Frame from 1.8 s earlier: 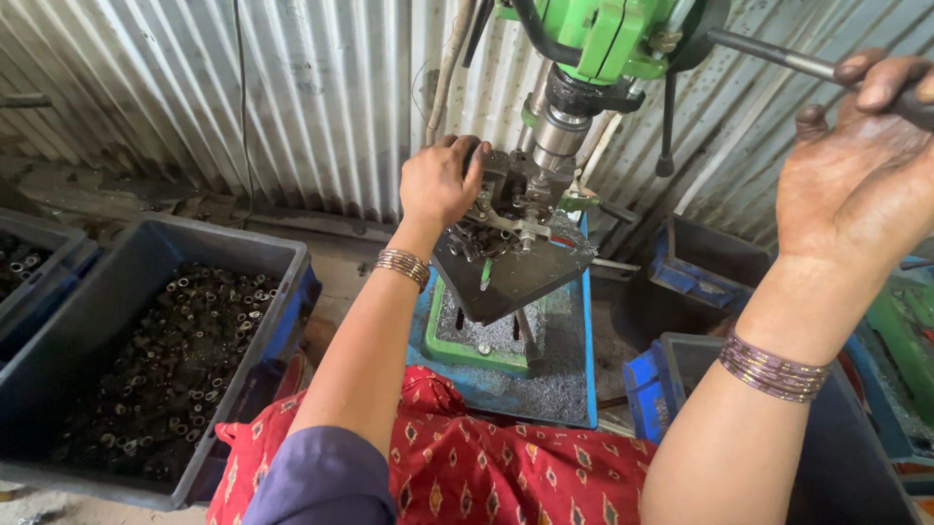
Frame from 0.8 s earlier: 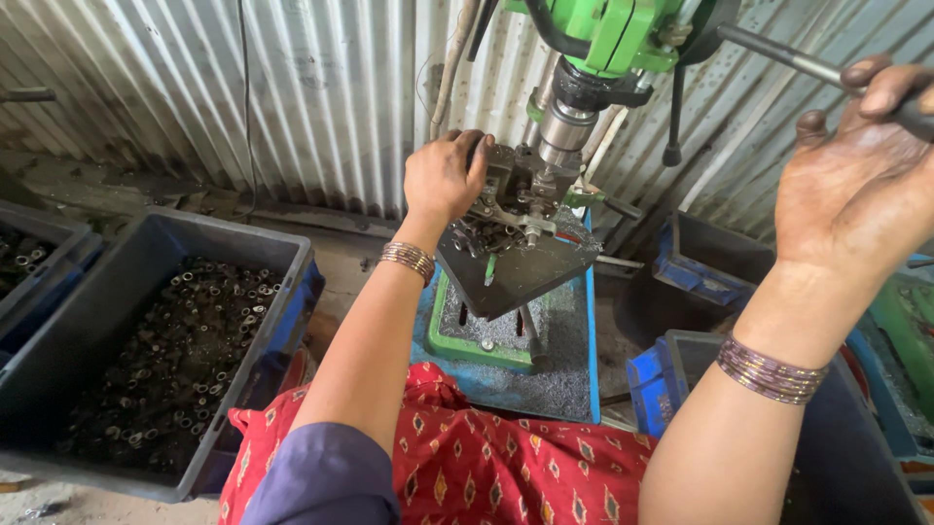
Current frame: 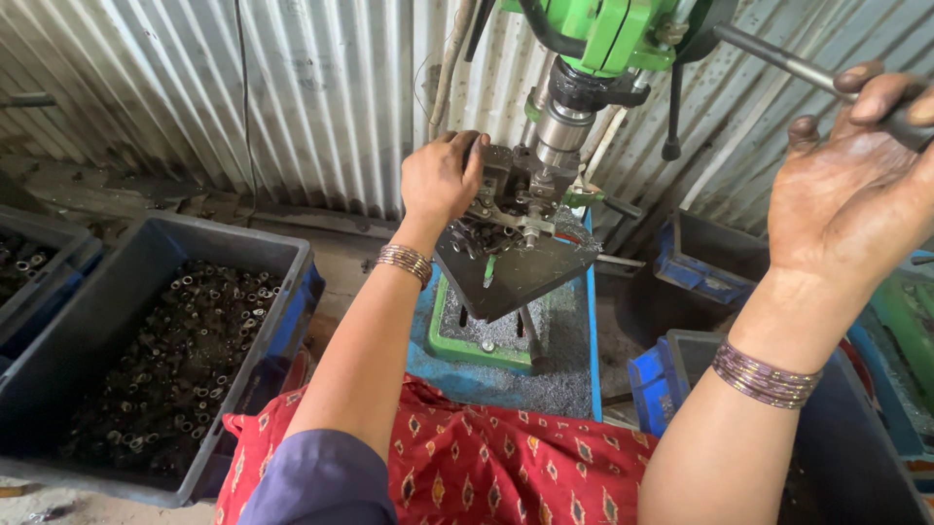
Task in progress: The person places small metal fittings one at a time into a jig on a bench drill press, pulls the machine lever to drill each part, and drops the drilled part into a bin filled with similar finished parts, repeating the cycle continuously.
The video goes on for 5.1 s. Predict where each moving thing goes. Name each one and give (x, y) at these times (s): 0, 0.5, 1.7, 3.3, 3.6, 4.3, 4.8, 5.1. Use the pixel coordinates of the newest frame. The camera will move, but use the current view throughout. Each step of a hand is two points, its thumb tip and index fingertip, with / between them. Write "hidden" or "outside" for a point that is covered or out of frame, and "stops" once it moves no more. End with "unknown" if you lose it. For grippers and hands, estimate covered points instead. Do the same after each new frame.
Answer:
drill press feed lever: (814, 74) (809, 81) (805, 76) outside outside outside stops
metal toggle clamp: (499, 217) (499, 217) (487, 215) (452, 217) (452, 217) (452, 217) (452, 217) (491, 217)
small metal fitting: hidden hidden hidden hidden (519, 233) (514, 217) (522, 192) hidden
left hand: (483, 139)/(479, 140) (480, 140)/(477, 141) (461, 151)/(440, 148) (533, 254)/(543, 236) (551, 251)/(539, 242) (510, 211)/(504, 206) (519, 221)/(517, 204) (469, 150)/(449, 125)
right hand: outside/(879, 150) outside/(876, 159) outside/(890, 128) outside outside outside outside outside

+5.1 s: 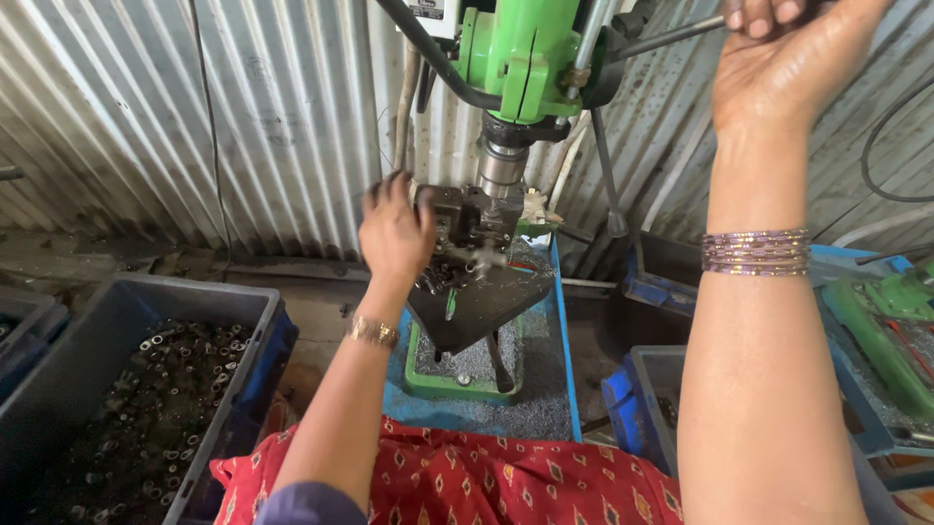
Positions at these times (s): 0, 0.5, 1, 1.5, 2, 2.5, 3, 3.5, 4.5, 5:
drill press feed lever: (709, 23) (709, 81) (702, 90) (701, 98) (701, 103) (699, 111) (697, 118) (698, 125) (682, 146) (696, 85)
metal toggle clamp: (458, 251) (458, 251) (453, 255) (454, 255) (455, 257) (455, 258) (456, 258) (458, 259) (460, 256) (421, 263)
left hand: (429, 190)/(408, 168) (449, 186)/(426, 186) (439, 188)/(423, 186) (436, 189)/(423, 186) (435, 189)/(423, 185) (431, 188)/(424, 187) (432, 188)/(425, 187) (435, 188)/(429, 188) (443, 198)/(414, 178) (471, 243)/(496, 239)
right hand: outside/(806, 22) (868, 77)/(786, 108) (845, 125)/(768, 147) (843, 141)/(770, 160) (842, 150)/(771, 169) (838, 153)/(772, 170) (833, 157)/(769, 174) (835, 164)/(770, 183) (805, 187)/(743, 219) unknown

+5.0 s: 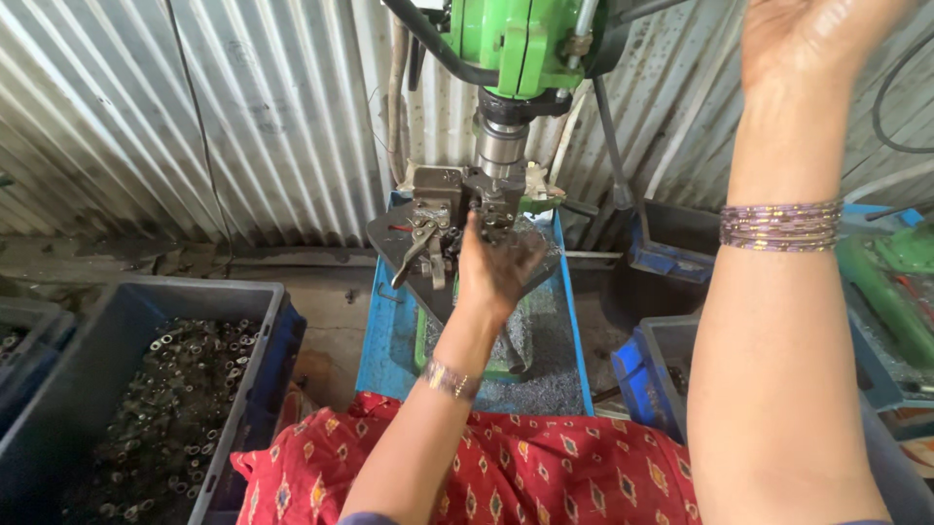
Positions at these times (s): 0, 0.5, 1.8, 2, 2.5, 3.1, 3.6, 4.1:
drill press feed lever: (704, 36) outside outside outside outside outside outside (740, 48)
metal toggle clamp: (426, 242) (426, 242) (426, 242) (426, 242) (426, 242) (426, 242) (459, 238) (459, 238)
small metal fitting: hidden hidden hidden hidden (469, 220) (483, 208) hidden hidden
left hand: (471, 219)/(497, 213) (651, 299)/(626, 261) (534, 244)/(531, 211) (541, 243)/(534, 222) (480, 222)/(463, 219) (517, 236)/(515, 214) (436, 173)/(420, 168) (432, 171)/(423, 168)

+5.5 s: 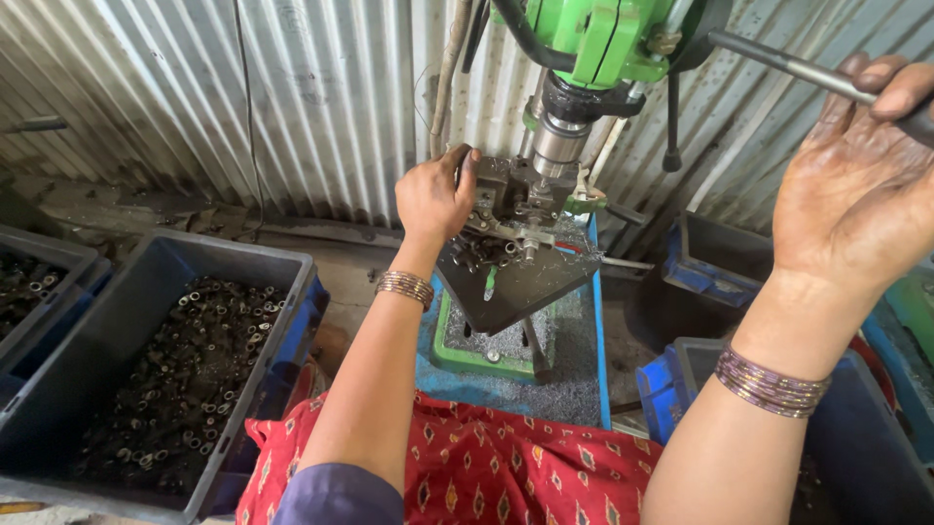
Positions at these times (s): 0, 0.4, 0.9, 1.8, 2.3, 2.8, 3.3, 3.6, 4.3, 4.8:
drill press feed lever: (817, 74) (811, 80) (807, 91) (788, 106) (799, 72) outside outside outside stops
metal toggle clamp: (496, 229) (496, 229) (496, 227) (500, 226) (474, 230) (462, 219) stops
left hand: (474, 153)/(468, 151) (473, 153)/(467, 151) (473, 151)/(467, 150) (477, 153)/(473, 152) (468, 173)/(441, 180) (511, 199)/(531, 186) (589, 267)/(569, 217) (533, 248)/(520, 221) (543, 199)/(557, 218) (509, 217)/(526, 203)
right hand: outside/(876, 154) outside/(867, 165) outside/(863, 178) outside/(854, 198) outside/(897, 127) outside outside outside outside outside

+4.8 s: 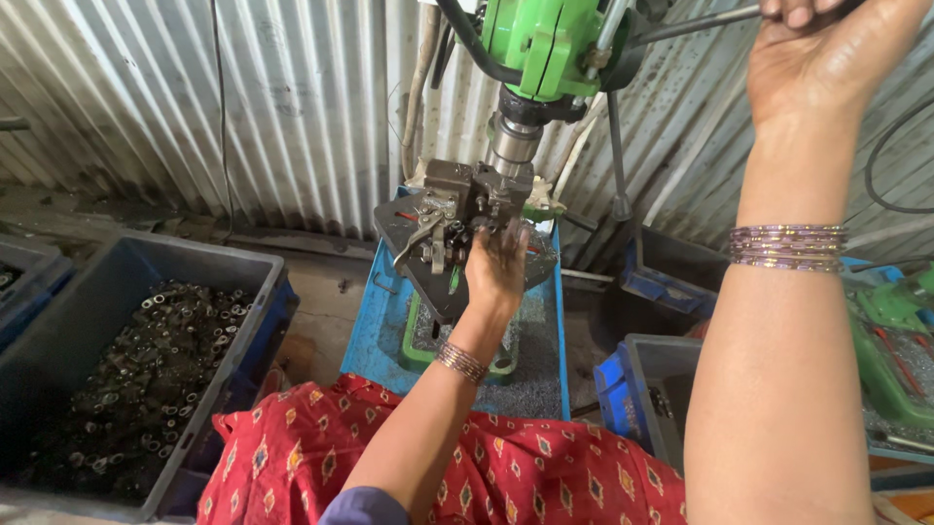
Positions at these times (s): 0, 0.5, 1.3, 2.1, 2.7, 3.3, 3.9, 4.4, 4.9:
drill press feed lever: (737, 15) (739, 16) (753, 29) (742, 84) (741, 90) (744, 98) (740, 106) (737, 110) (736, 115)
metal toggle clamp: (430, 229) (430, 229) (469, 231) stops
left hand: (479, 231)/(495, 218) (489, 217)/(485, 220) (465, 178)/(441, 145) (455, 168)/(441, 160) (452, 168)/(445, 162) stops
right hand: outside/(844, 25) outside/(859, 3) outside/(861, 34) (876, 105)/(803, 145) (869, 122)/(795, 163) (866, 133)/(791, 174) (866, 143)/(789, 184) (865, 150)/(786, 193) (864, 158)/(785, 200)

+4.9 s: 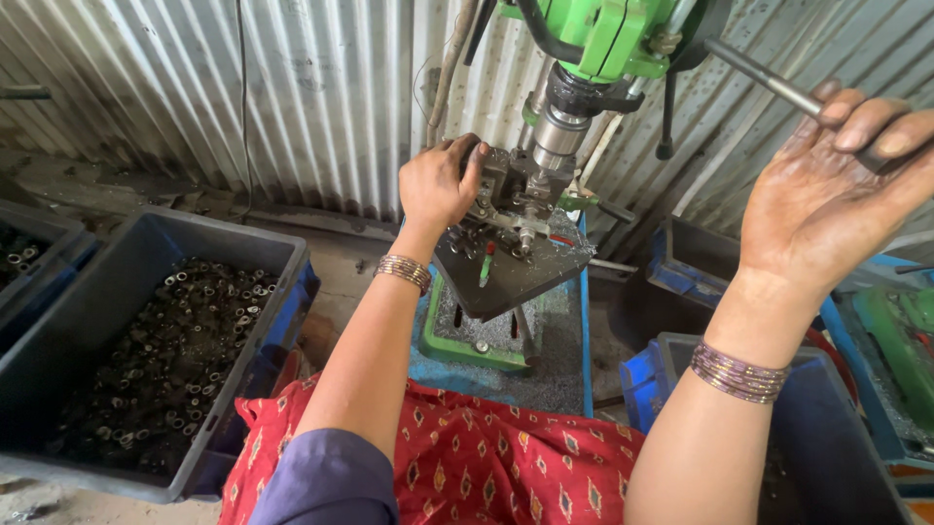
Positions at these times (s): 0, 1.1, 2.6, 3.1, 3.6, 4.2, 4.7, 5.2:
drill press feed lever: (795, 96) outside hidden hidden (724, 10) (813, 47) (809, 52) (805, 57)
metal toggle clamp: (493, 217) (454, 217) (454, 217) (454, 217) (489, 217) stops
small metal fitting: hidden hidden (500, 209) (512, 186) hidden hidden hidden hidden
left hand: (482, 147)/(476, 142) (525, 217)/(533, 203) (510, 212)/(497, 197) (519, 222)/(513, 202) (486, 157)/(465, 137) stops
right hand: outside/(842, 191) outside unknown

